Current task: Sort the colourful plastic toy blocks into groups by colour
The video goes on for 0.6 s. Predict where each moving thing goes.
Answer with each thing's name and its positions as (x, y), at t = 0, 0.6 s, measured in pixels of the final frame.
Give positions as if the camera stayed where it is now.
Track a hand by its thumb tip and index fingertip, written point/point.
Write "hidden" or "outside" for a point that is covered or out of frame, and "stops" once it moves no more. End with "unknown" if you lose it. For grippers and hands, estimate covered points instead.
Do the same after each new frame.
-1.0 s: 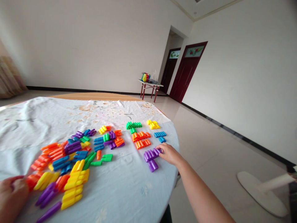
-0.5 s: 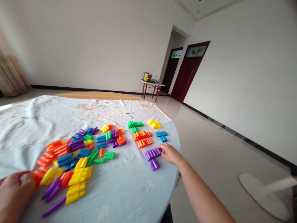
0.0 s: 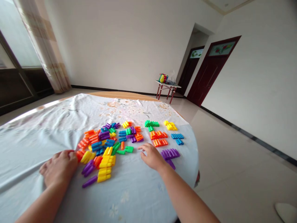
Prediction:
right hand: (143, 153)/(137, 149) (138, 145)/(137, 137)

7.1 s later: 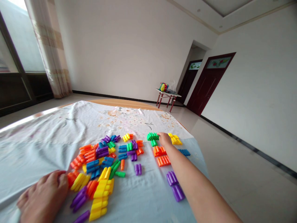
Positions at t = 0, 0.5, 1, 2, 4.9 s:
small green plastic block: (121, 175) (121, 175) (121, 175) hidden (156, 137)
yellow two-peg block: (105, 174) (105, 174) (105, 174) (121, 164) (120, 164)
right hand: (159, 136)/(156, 135) (136, 155)/(133, 153) (132, 169)/(128, 165) (118, 188)/(111, 183) (160, 137)/(155, 135)

